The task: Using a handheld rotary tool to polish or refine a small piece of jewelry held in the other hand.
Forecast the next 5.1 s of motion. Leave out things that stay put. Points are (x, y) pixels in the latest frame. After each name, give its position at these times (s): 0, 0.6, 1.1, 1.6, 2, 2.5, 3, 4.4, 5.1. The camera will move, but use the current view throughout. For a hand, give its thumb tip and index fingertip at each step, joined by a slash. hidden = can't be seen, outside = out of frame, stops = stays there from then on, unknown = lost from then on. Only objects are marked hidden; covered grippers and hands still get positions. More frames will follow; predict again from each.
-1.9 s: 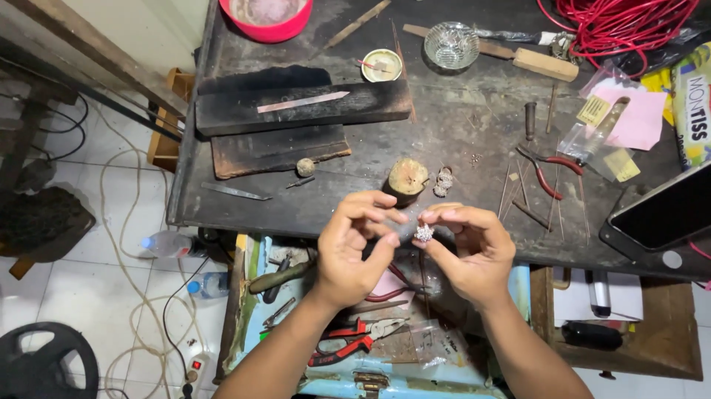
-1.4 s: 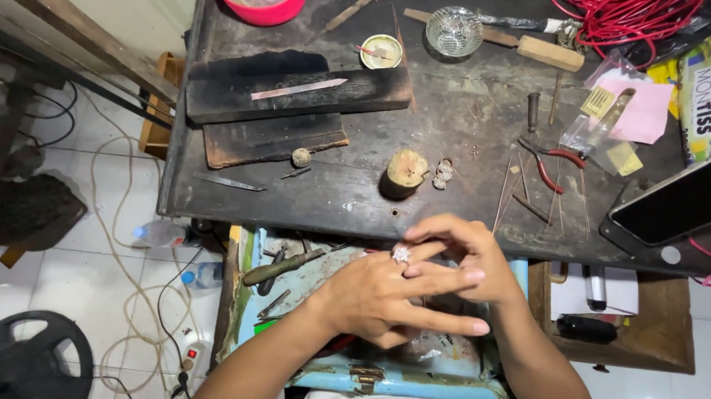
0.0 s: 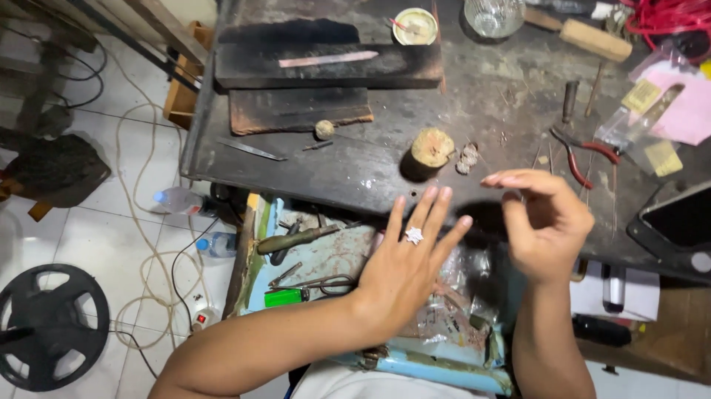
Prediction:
ring with flower-shaped stone cluster: (413, 235) (402, 242) (417, 217) (413, 199) (415, 209) (431, 271) (430, 287) (478, 221) (473, 228)
left hand: (443, 291)/(471, 218) (444, 278)/(457, 222) (445, 269)/(475, 215) (453, 247)/(479, 189) (454, 252)/(480, 200) (436, 317)/(469, 313) (427, 373)/(472, 372) (183, 118)/(184, 146) (185, 188)/(189, 188)
right hand: (511, 188)/(506, 188) (470, 196)/(462, 199) (468, 212)/(464, 174) (525, 166)/(540, 148) (479, 196)/(499, 142) (435, 293)/(437, 245) (431, 299)/(428, 281) (470, 235)/(482, 211) (463, 238)/(476, 218)

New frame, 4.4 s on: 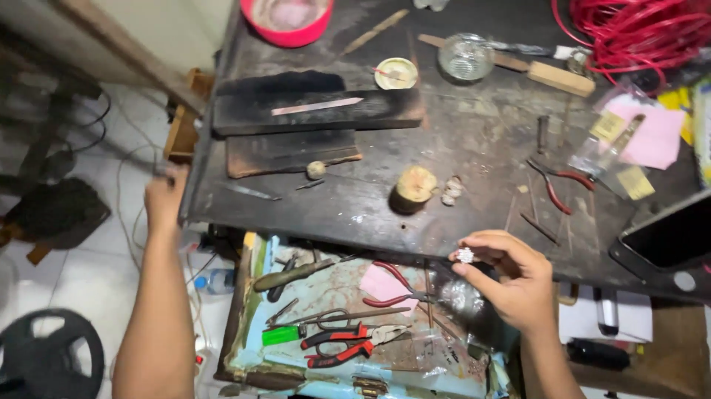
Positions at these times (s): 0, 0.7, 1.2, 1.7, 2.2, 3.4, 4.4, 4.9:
ring with flower-shaped stone cluster: (463, 255) (459, 262) (455, 267) (437, 281) (437, 274) (438, 269) (455, 258) (452, 253)
gold rotary tool handpiece with black flexible shaft: hidden (183, 232) (122, 191) (279, 339) (396, 282) (396, 278) (405, 275) (403, 274)
left hand: (181, 165)/(183, 191) (183, 231)/(187, 230) outside (51, 309)/(93, 301) (245, 242)/(265, 236) (363, 278)/(370, 262) (370, 269)/(379, 259) (368, 264)/(378, 256)
right hand: (457, 269)/(466, 246) (451, 272)/(461, 252) (449, 278)/(456, 261) (432, 292)/(437, 275) (439, 279)/(431, 261) (438, 274)/(438, 259) (456, 265)/(459, 248) (455, 260)/(455, 243)

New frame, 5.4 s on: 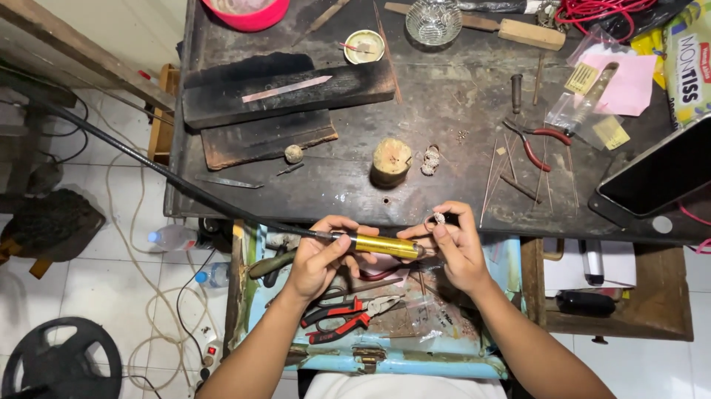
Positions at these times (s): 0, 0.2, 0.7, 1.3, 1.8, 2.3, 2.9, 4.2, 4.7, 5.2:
right hand: (441, 227)/(438, 209) (442, 227)/(438, 211) (443, 228)/(439, 211) (442, 230)/(441, 213) (441, 233)/(439, 216) (436, 228)/(434, 213) (428, 229)/(428, 215) stops

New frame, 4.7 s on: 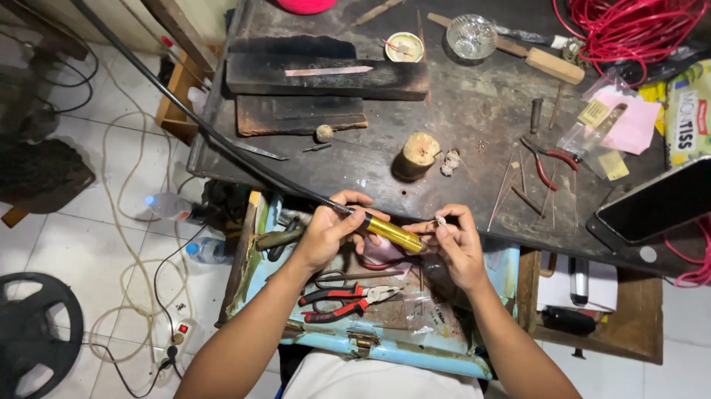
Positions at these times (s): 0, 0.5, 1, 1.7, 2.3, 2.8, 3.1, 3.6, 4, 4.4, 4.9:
ring with flower-shaped stone cluster: (439, 222) (439, 222) (438, 225) (467, 214) (468, 206) stops
gold rotary tool handpiece with black flexible shaft: (392, 233) (391, 234) (389, 236) (355, 230) (352, 259) (357, 260) (369, 256) (380, 250) stops
small clear plastic bag: hidden hidden hidden (470, 255) (470, 255) (470, 255) (485, 270) (468, 246) (400, 237) (372, 222) (351, 206)
left hand: (363, 210)/(371, 202) (363, 211)/(371, 201) (361, 211)/(367, 200) (319, 207)/(321, 209) (315, 240)/(323, 249) (315, 240)/(327, 253) (325, 239)/(340, 249) (352, 266)/(360, 260) (399, 265)/(404, 259) (385, 238)/(378, 240) (363, 222)/(352, 224)
right hand: (444, 226)/(441, 214) (444, 228)/(440, 216) (442, 230)/(439, 219) (464, 214)/(474, 206) (471, 208)/(477, 193) (456, 310)/(455, 293) (477, 320)/(488, 283) (484, 279)/(494, 266) (426, 273)/(438, 263) (402, 253)/(408, 239) (357, 221)/(381, 163)

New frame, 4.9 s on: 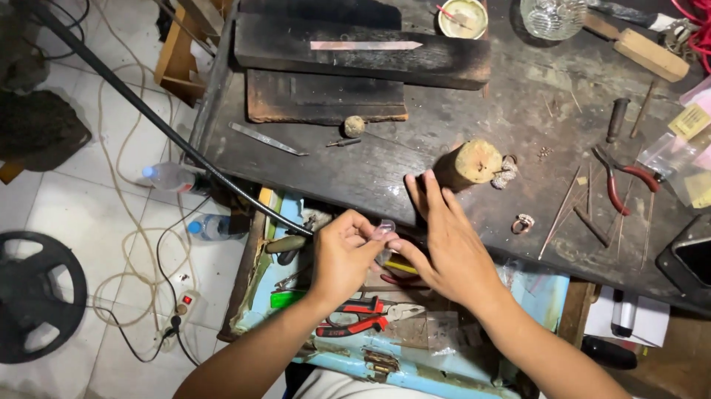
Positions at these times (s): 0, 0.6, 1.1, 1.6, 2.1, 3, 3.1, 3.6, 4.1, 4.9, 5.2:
small clear plastic bag: (384, 235) (376, 231) (379, 233) (377, 233) (374, 233) (371, 231) (369, 232) (365, 235) (366, 235) (383, 250) (412, 280)
left hand: (390, 236)/(376, 236) (391, 248)/(380, 220) (392, 237)/(378, 229) (389, 228)/(375, 224) (387, 228)/(375, 223) (383, 229)/(373, 225) (382, 230)/(374, 226) (381, 231)/(373, 227) (381, 229)/(371, 225) (398, 246)/(382, 236) (410, 264)/(405, 255)
right hand: (387, 244)/(422, 174) (370, 250)/(384, 160) (385, 259)/(405, 171) (380, 265)/(401, 176) (366, 276)/(394, 188) (361, 273)/(388, 187) (362, 281)/(388, 194) (362, 288)/(390, 202) (364, 281)/(392, 199) (388, 267)/(419, 198) (405, 279)/(416, 261)

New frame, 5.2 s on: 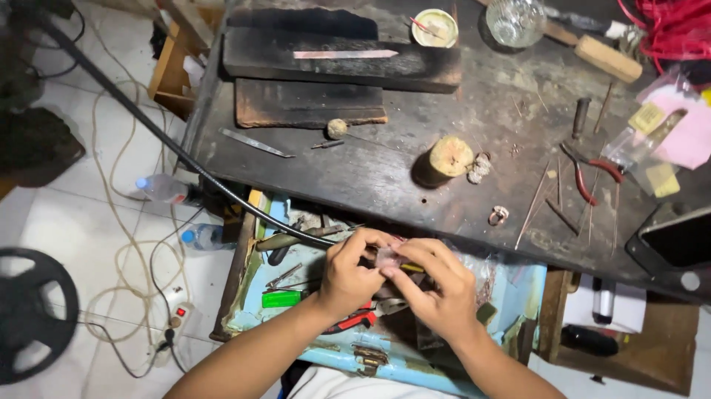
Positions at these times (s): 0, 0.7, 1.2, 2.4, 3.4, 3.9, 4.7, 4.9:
gold rotary tool handpiece with black flexible shaft: (409, 267) (409, 267) (409, 267) (390, 258) (392, 242) (397, 257) (388, 271) (374, 275)
small clear plastic bag: (387, 258) (428, 252) (430, 268) (475, 283) (465, 285) hidden hidden hidden
left hand: (393, 255)/(387, 246) (410, 262)/(405, 253) (415, 270)/(413, 264) (401, 272)/(404, 255) (408, 260)/(403, 236) (414, 262)/(410, 252) (382, 284)/(417, 242) (374, 272)/(395, 252)
right hand: (387, 268)/(397, 250) (451, 249)/(456, 242) (443, 254)/(441, 260) (470, 269)/(470, 280) (447, 295)/(446, 264) (426, 268)/(419, 252) (432, 287)/(426, 263) (418, 295)/(425, 259)

